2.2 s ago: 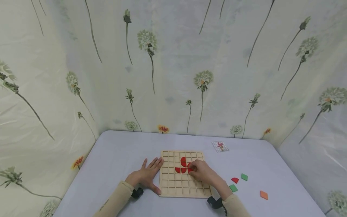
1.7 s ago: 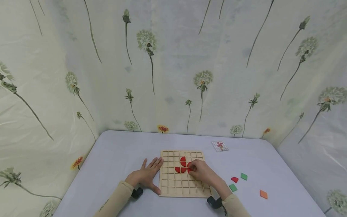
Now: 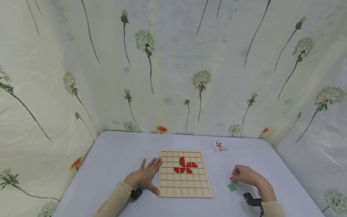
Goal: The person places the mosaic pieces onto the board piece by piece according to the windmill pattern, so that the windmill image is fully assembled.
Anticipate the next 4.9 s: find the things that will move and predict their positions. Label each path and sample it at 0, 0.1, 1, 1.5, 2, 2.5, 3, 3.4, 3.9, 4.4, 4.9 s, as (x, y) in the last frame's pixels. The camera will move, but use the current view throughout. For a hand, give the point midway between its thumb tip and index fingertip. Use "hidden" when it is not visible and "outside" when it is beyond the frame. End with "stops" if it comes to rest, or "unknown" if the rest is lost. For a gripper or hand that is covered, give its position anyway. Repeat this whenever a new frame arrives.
red quarter-circle mosaic piece: (232, 178) (232, 179) (226, 172) (225, 174) (226, 174) (226, 174) (225, 172) (222, 170) (209, 170) (196, 172) (191, 177)
right hand: (237, 174) (237, 175) (230, 170) (230, 170) (231, 168) (230, 171) (229, 170) (226, 169) (213, 168) (201, 171) (196, 175)

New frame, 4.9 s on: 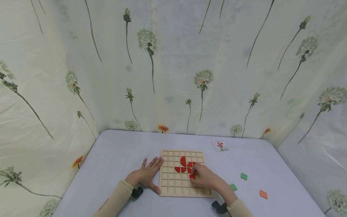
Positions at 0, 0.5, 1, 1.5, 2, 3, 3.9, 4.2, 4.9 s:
right hand: (197, 175) (196, 175) (196, 176) (196, 174) (197, 174) (202, 171) (244, 169) (247, 172) (246, 172)

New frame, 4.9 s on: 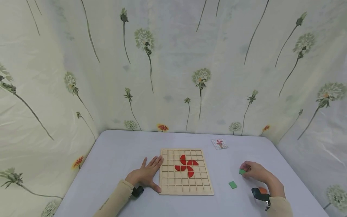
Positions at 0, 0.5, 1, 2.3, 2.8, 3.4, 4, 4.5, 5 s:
green square mosaic piece: (242, 172) (235, 167) (214, 163) (184, 173) stops
right hand: (246, 170) (240, 165) (219, 162) (191, 171) (191, 172) (190, 173) (190, 171) (190, 171) (206, 169)

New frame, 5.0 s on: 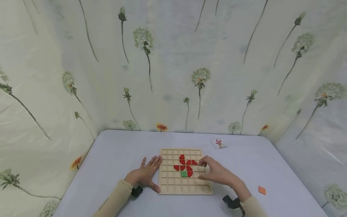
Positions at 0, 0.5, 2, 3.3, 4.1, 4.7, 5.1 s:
orange square mosaic piece: (262, 190) hidden (262, 189) (201, 172) (184, 181) stops
right hand: (204, 168) (240, 174) (264, 186) (205, 171) (189, 178) stops

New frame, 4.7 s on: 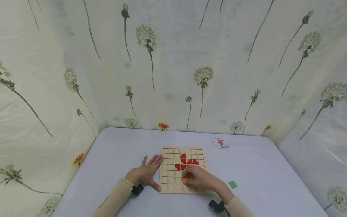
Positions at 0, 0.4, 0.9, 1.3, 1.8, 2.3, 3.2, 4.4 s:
green square mosaic piece: (233, 184) (233, 184) (233, 184) (233, 184) (233, 184) (233, 184) (231, 182) (187, 188)
right hand: (190, 177) (190, 177) (191, 177) (207, 175) (232, 176) (236, 181) (235, 180) (193, 185)

